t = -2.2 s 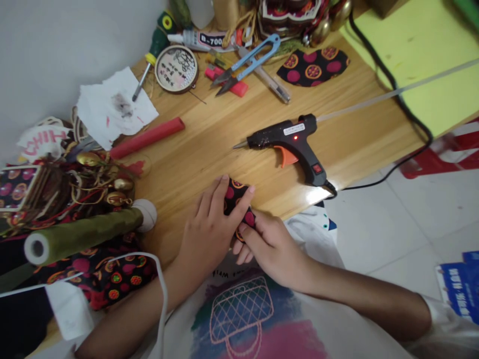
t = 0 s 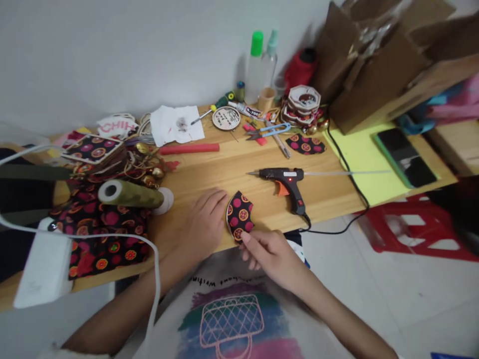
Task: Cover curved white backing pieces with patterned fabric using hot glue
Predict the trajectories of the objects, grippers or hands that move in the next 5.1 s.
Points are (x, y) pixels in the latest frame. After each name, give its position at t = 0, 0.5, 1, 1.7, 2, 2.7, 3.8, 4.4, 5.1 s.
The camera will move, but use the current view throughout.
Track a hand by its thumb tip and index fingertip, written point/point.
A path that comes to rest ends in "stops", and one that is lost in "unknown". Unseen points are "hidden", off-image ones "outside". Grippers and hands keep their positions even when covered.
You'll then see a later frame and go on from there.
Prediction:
curved backing piece covered with black patterned fabric: (239, 215) (240, 217) (240, 214) (240, 214) (240, 214) (240, 215) (242, 238) (253, 237) hidden
left hand: (220, 215)/(231, 198) (243, 240)/(234, 211) (239, 239)/(234, 212) (240, 239)/(233, 211) (241, 238)/(232, 211) (243, 239)/(233, 211) (230, 247)/(243, 231) (250, 236)/(244, 220) unknown
right hand: (239, 232)/(247, 254) (234, 223)/(239, 195) (230, 231)/(228, 200) (238, 217)/(243, 192) (238, 217)/(242, 194) (243, 224)/(245, 201) (260, 215)/(253, 198) (270, 235)/(266, 230) unknown

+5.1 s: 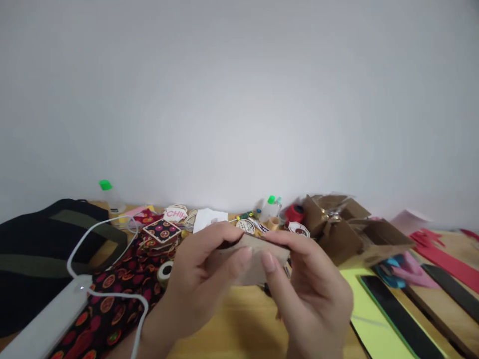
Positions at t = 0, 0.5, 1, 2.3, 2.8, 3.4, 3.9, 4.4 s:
curved backing piece covered with black patterned fabric: (249, 259) (238, 241) (248, 242) (243, 239) (254, 242) (254, 245) (254, 242) (253, 236)
left hand: (248, 250)/(248, 257) (238, 236)/(238, 244) (244, 235)/(245, 240) (243, 231)/(251, 233) (247, 247)/(257, 242) (250, 240)/(258, 242) (253, 244)/(253, 246) (259, 241)/(244, 243)
right hand: (263, 259)/(263, 236) (276, 222)/(271, 218) (359, 271)/(345, 243) (266, 244)/(263, 227) (263, 242)/(262, 232) (262, 243)/(256, 238) (263, 243)/(263, 240) (268, 238)/(271, 230)

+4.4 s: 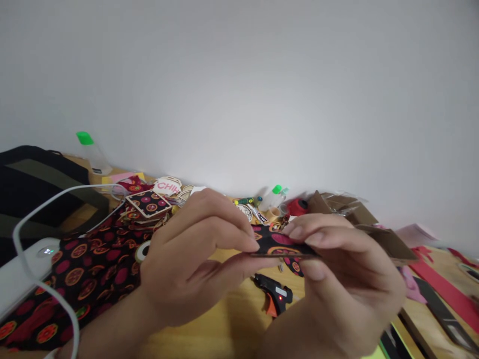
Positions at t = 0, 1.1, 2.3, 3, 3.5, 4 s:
curved backing piece covered with black patterned fabric: (275, 244) (219, 221) (192, 238) (249, 275) (245, 288) (244, 292)
left hand: (288, 257)/(261, 255) (239, 182)/(232, 190) (222, 175)/(218, 233) (252, 227)/(233, 267) (252, 230)/(243, 269) (253, 228)/(261, 274)
right hand: (295, 249)/(313, 245) (356, 236)/(341, 250) (308, 223)/(303, 239) (261, 220)/(262, 228) (271, 230)/(267, 241) (312, 232)/(302, 248)

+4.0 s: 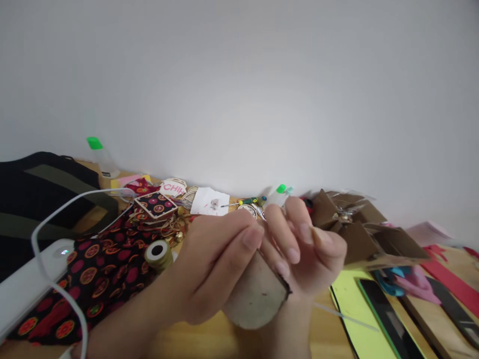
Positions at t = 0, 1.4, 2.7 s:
curved backing piece covered with black patterned fabric: (253, 287) (254, 287) (257, 324)
left hand: (260, 226)/(269, 271) (257, 223)/(247, 266) (269, 246)/(290, 227)
right hand: (319, 229)/(309, 245) (358, 242)/(335, 256) (388, 255)/(358, 277)

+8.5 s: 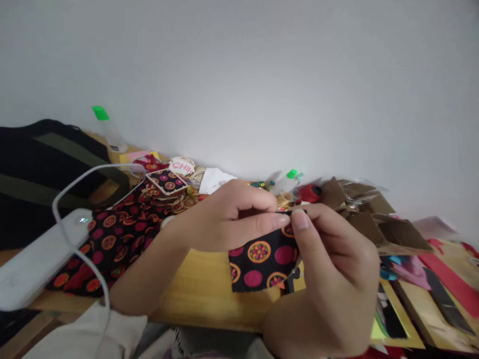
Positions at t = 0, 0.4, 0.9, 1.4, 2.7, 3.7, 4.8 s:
curved backing piece covered with black patterned fabric: (263, 254) (291, 221) (297, 220) (229, 195) (224, 187) (206, 291) (219, 284)
left hand: (288, 217)/(248, 230) (279, 192)/(276, 218) (280, 193)/(278, 219) (270, 142)/(240, 185) (274, 153)/(230, 176) (217, 268)/(207, 278) (223, 276)/(226, 264)
right hand: (295, 213)/(284, 231) (305, 201)/(290, 201) (313, 201)/(296, 201) (391, 225)/(363, 229) (297, 213)/(295, 215) (225, 316)/(247, 278) (230, 315)/(247, 280)

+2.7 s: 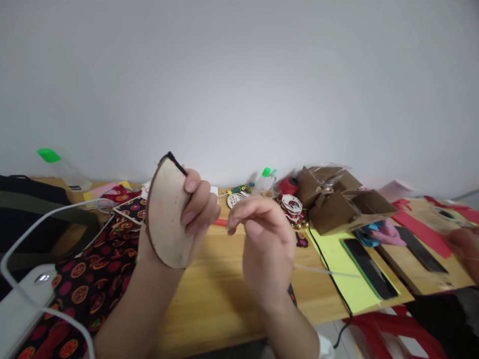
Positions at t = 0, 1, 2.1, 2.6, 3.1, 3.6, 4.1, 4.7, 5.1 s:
curved backing piece covered with black patterned fabric: (168, 211) (202, 313) (215, 300) (219, 293) (219, 292) (219, 293) stops
black smartphone in green case: (370, 267) (370, 267) (370, 267) (370, 267) (370, 267) (370, 267) (370, 267) (370, 267) (357, 253)
left hand: (200, 171)/(181, 196) (209, 284)/(202, 298) (217, 291)/(218, 277) (235, 307)/(244, 292) (233, 307)/(246, 291) (233, 301)/(230, 270) (237, 327)/(233, 284) (234, 322)/(234, 283) (224, 312)/(230, 276)
right hand: (249, 216)/(244, 219) (227, 332)/(243, 285) (231, 329)/(243, 287) (235, 324)/(243, 288) (234, 326)/(245, 286) (228, 331)/(246, 285) (227, 332)/(246, 285) (270, 314)/(275, 279) (348, 257)/(367, 254)

